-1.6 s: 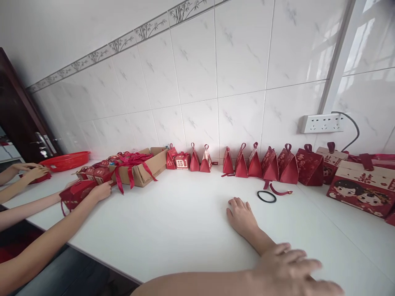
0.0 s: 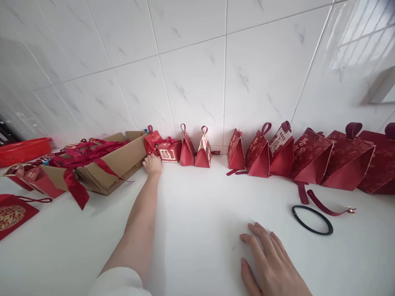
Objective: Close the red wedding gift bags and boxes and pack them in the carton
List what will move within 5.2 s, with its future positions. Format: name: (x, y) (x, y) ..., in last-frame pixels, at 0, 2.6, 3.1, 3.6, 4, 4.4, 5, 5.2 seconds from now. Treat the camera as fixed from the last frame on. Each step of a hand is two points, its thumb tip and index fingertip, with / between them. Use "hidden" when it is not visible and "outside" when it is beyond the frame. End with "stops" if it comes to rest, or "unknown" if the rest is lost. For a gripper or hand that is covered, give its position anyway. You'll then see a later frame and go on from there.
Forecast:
left hand: (158, 157)/(154, 157) outside outside/(150, 250) (178, 281)/(180, 233) (259, 254)/(250, 256) outside/(274, 271) (283, 285)/(277, 276) (287, 285)/(274, 270)

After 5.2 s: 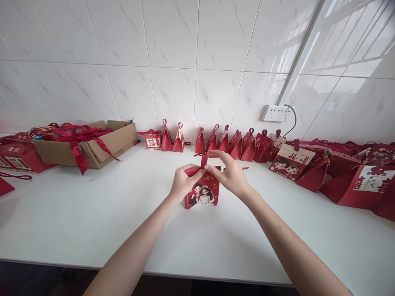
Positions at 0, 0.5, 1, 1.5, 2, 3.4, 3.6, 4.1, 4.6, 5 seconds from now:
red gift bag with bride and groom picture: (202, 188) (206, 192) (207, 191) (213, 183) (226, 198) (219, 191) (219, 192) (215, 199) stops
left hand: (205, 169)/(203, 172) (205, 173)/(203, 179) (204, 175)/(203, 178) (196, 168)/(205, 176) (221, 191)/(219, 200) (217, 192)/(213, 181) (218, 193)/(213, 181) (213, 182)/(213, 182) stops
right hand: (206, 166)/(206, 156) (212, 173)/(214, 176) (214, 174)/(217, 172) (226, 167)/(220, 173) (218, 176)/(212, 178) (223, 172)/(223, 178) (223, 173)/(224, 179) (217, 182)/(219, 183) stops

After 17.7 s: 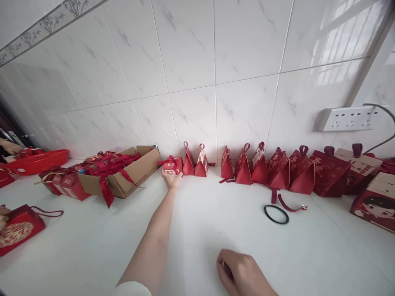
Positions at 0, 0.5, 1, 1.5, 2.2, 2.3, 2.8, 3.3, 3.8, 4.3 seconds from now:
red double-happiness gift box with ribbon: (172, 168) (229, 191) (280, 247) (275, 259) (281, 269) (277, 264) (276, 279) outside outside outside
left hand: (179, 172)/(160, 167) (242, 213)/(210, 192) (241, 214)/(238, 211) (244, 214)/(235, 222) (181, 187)/(192, 193) (185, 190)/(195, 192) (248, 230)/(253, 228) (275, 261)/(279, 260) (279, 265)/(276, 275) (266, 263)/(262, 269)
right hand: (223, 263)/(222, 274) (279, 224)/(270, 215) unknown

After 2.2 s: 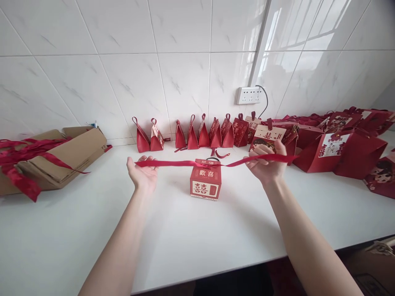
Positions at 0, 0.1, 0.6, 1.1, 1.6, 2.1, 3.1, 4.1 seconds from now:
red double-happiness gift box with ribbon: (206, 181) (204, 180) (206, 190) (207, 195) (210, 201) (207, 201) (192, 207) (190, 201)
left hand: (131, 155)/(144, 159) (135, 156)/(146, 157) (186, 166)/(192, 167) (203, 179)/(206, 178) (204, 178)/(203, 185) (198, 181)/(194, 184) (178, 119)/(182, 126) (185, 111)/(187, 125)
right hand: (271, 138)/(269, 158) (252, 141)/(253, 156) (215, 169)/(211, 172) (211, 173)/(212, 178) (207, 177)/(211, 186) (209, 182)/(218, 182) (215, 110)/(213, 135) (201, 104)/(204, 122)

